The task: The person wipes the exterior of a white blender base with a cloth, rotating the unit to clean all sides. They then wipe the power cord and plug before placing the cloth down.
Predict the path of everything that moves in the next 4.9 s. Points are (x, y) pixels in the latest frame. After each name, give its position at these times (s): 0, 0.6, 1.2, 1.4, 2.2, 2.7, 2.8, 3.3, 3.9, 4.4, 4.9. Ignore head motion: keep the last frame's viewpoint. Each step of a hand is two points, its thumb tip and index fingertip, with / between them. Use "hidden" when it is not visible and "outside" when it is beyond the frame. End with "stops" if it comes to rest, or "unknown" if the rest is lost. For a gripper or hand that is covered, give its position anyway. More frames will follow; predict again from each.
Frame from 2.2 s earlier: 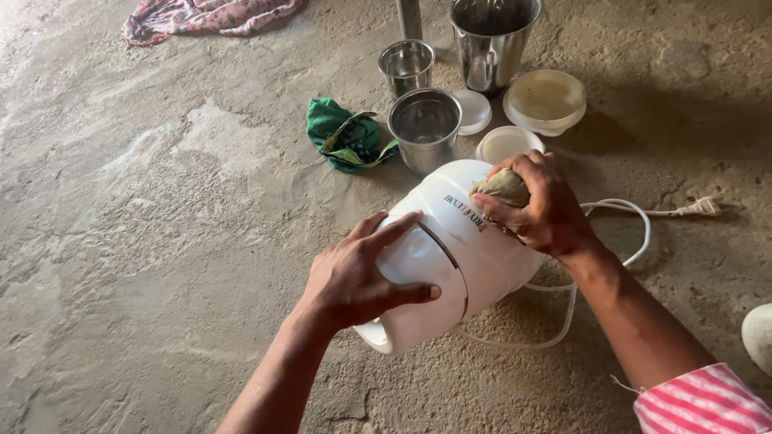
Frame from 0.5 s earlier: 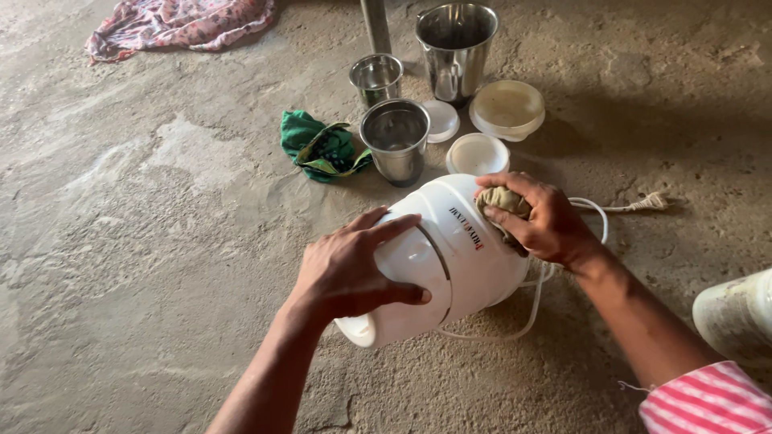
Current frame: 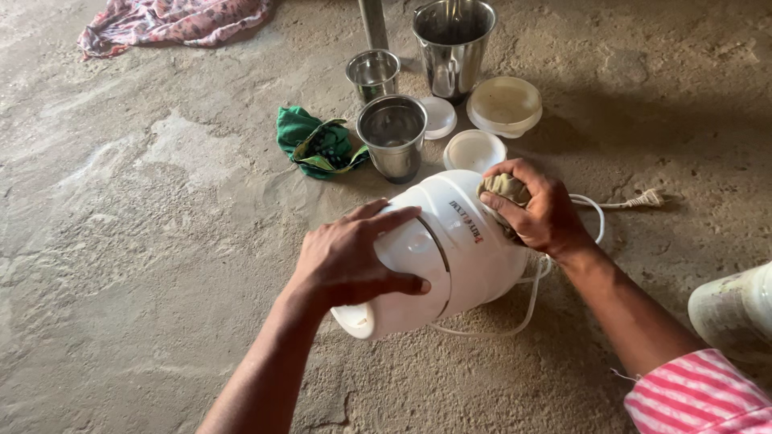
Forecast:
white blender base: (434, 254) (435, 254) (428, 255) (429, 255) (433, 259) (436, 259) (437, 259) (437, 264) (423, 262) stops
olive wiping cloth: (504, 192) (502, 189) (492, 196) (493, 190) (493, 212) (492, 182) (495, 184) (507, 221) (518, 247) (516, 236) (504, 233)
left hand: (419, 298)/(412, 213) (417, 295)/(413, 211) (411, 301)/(405, 215) (414, 299)/(408, 213) (426, 309)/(419, 220) (427, 307)/(423, 219) (427, 308)/(422, 221) (426, 309)/(416, 201) (378, 209)/(312, 197) (370, 219)/(323, 193) (367, 220)/(324, 191)
right hand: (485, 199)/(490, 180) (482, 192)/(492, 177) (475, 202)/(483, 179) (475, 189)/(486, 172) (484, 214)/(491, 198) (476, 177)/(483, 164) (477, 179)/(483, 167) (487, 232)/(487, 211) (512, 230)/(509, 221) (502, 235)/(498, 219) (491, 236)/(488, 224)

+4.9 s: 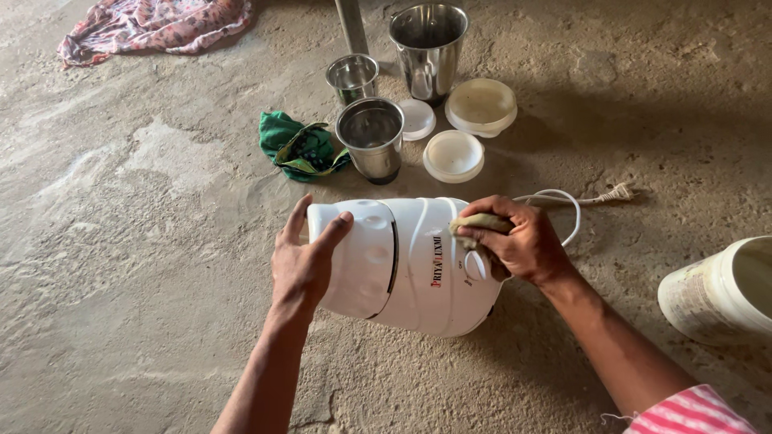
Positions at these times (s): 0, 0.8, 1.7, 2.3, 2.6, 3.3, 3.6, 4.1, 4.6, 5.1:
olive wiping cloth: (482, 230) (489, 236) (490, 240) (488, 238) (474, 216) (531, 292) (495, 280) (497, 239) (501, 281) (491, 250)
left hand: (348, 222)/(306, 196) (348, 227)/(306, 199) (338, 225)/(303, 199) (338, 229)/(302, 201) (337, 231)/(301, 204) (331, 233)/(298, 208) stops
right hand: (470, 234)/(467, 222) (475, 248)/(473, 233) (476, 246)/(474, 232) (471, 246)/(472, 232) (457, 221)/(461, 213) (519, 277)/(521, 267) (488, 284)/(492, 251) (488, 237)/(492, 227) (501, 288)/(497, 256) (498, 244)/(499, 219)

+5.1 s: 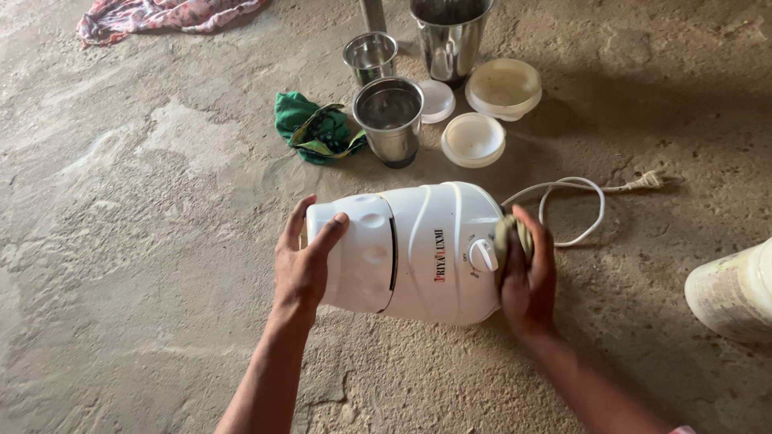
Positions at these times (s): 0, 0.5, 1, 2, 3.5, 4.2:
white blender base: (408, 252) (408, 255) (411, 255) (406, 257) (417, 264) (417, 259)
olive wiping cloth: (509, 241) (541, 270) (522, 250) (459, 230) (456, 216) (465, 182)
right hand: (516, 235)/(518, 210) (550, 271)/(555, 243) (521, 249)/(524, 216) (467, 240)/(458, 234) (461, 216)/(439, 176) (475, 180)/(458, 175)

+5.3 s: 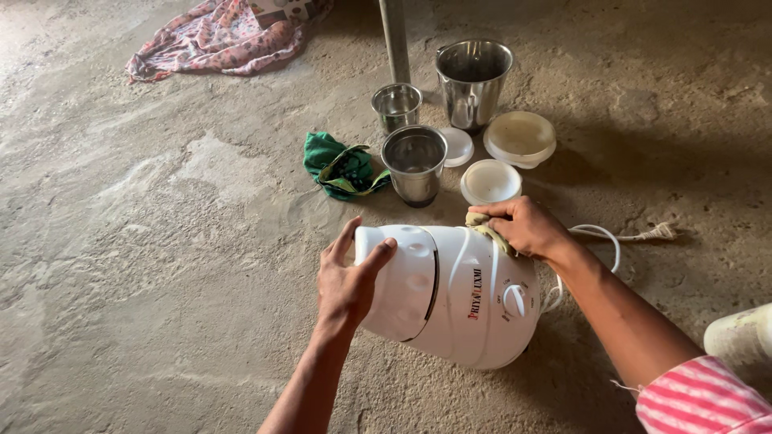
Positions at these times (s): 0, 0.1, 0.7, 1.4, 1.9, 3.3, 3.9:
white blender base: (446, 293) (447, 296) (445, 296) (443, 307) (472, 287) (499, 259) (498, 252)
olive wiping cloth: (486, 228) (483, 231) (475, 303) (517, 262) (558, 254) (550, 232) (570, 304)
left hand: (391, 248)/(355, 219) (393, 246)/(356, 219) (399, 244)/(364, 212) (388, 248)/(339, 218) (422, 263)/(376, 211) (477, 252)/(426, 179) (479, 231)/(416, 177)
right hand: (486, 227)/(471, 213) (489, 229)/(473, 214) (488, 292)/(480, 252) (531, 256)/(524, 243) (567, 245)/(554, 235) (555, 230)/(559, 212) (549, 314)/(558, 299)

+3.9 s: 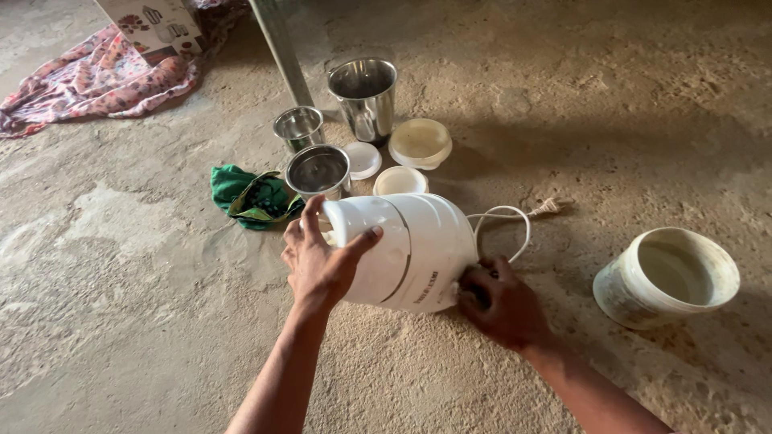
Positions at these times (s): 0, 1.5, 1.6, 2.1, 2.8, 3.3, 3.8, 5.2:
white blender base: (401, 253) (399, 251) (397, 251) (380, 252) (393, 256) (387, 251) (388, 257) (391, 304)
olive wiping cloth: (475, 287) (441, 201) (449, 202) (384, 251) (451, 216) (434, 209) (417, 202) (473, 290)
left hand: (379, 238)/(316, 197) (371, 249)/(312, 204) (370, 251)/(312, 205) (357, 244)/(296, 204) (367, 258)/(313, 210) (353, 228)/(305, 204) (357, 244)/(313, 206) (358, 319)/(299, 245)
right hand: (459, 299)/(467, 285) (443, 199)/(442, 184) (450, 198)/(450, 186) (391, 264)/(388, 224) (453, 190)/(453, 178) (366, 259)/(370, 220) (416, 193)/(417, 184) (468, 256)/(464, 253)

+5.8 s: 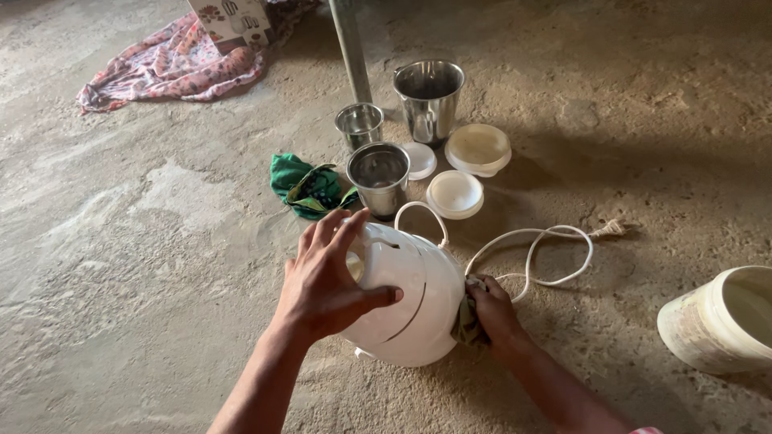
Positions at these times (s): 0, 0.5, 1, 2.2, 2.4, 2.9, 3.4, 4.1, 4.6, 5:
white blender base: (402, 295) (408, 301) (408, 299) (433, 281) (437, 282) (426, 271) stops
olive wiping cloth: (468, 313) (472, 257) (590, 252) (653, 302) (626, 276) (686, 363) (609, 296) (615, 257) (722, 257) outside
white power cord with plug: (537, 246) (540, 241) (499, 244) (560, 242) (570, 257) (691, 266) (621, 228) (628, 233) (728, 239) (705, 239)
left hand: (398, 305)/(364, 205) (396, 322)/(375, 219) (404, 328)/(387, 218) (469, 296)/(429, 190) (467, 285)/(432, 191) (580, 281)/(578, 223) (548, 256)/(556, 222) (568, 247)/(562, 214) (610, 254)/(616, 195) (634, 294)/(640, 264)
right hand: (473, 283)/(464, 280) (468, 266)/(449, 235) (532, 240)/(522, 224) (596, 264)/(577, 245) (646, 273)/(634, 260) (632, 328)/(615, 306) (604, 286)/(594, 258) (607, 264)/(609, 249) (699, 233)/(684, 226) outside/(745, 208)

